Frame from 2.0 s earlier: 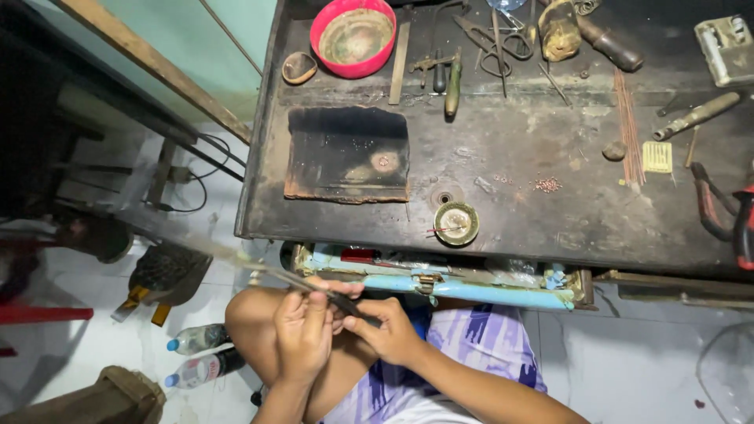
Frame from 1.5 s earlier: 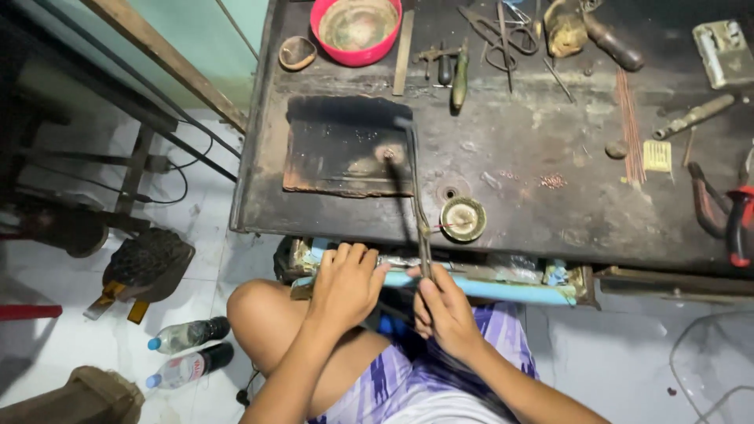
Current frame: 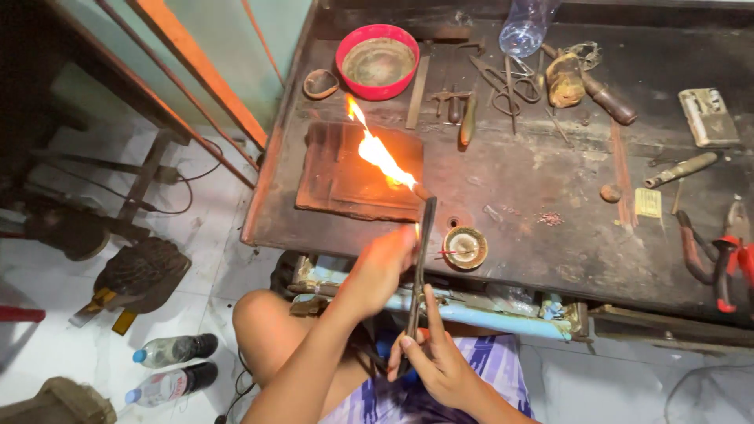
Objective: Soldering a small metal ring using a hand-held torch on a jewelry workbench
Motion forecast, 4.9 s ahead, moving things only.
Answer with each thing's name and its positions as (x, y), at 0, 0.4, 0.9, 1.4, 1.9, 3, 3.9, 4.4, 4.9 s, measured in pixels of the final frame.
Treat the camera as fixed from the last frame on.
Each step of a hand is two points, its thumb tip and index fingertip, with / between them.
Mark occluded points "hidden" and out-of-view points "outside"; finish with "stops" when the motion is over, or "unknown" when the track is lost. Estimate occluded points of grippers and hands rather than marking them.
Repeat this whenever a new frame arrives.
metal soldering torch: (418, 280) (388, 262) (369, 257) (364, 250) (371, 256) (367, 243) stops
light blue workbench drawer: (438, 311) (438, 311) (432, 305) (433, 330) (429, 320) stops
red lighter: (410, 241) (367, 267) stops
left hand: (406, 232)/(414, 256) (382, 299)/(381, 285) (360, 293)/(356, 265) (356, 290)/(348, 261) (361, 292)/(357, 266) (359, 288)/(355, 259) (356, 290)/(352, 263) (356, 293)/(353, 263) (353, 297)/(354, 262)
right hand: (405, 343)/(430, 287) (382, 332)/(398, 274) (449, 322)/(444, 295) (452, 352)/(443, 326) (507, 260)/(507, 259) (528, 253)/(516, 250) (529, 254)/(514, 249) stops

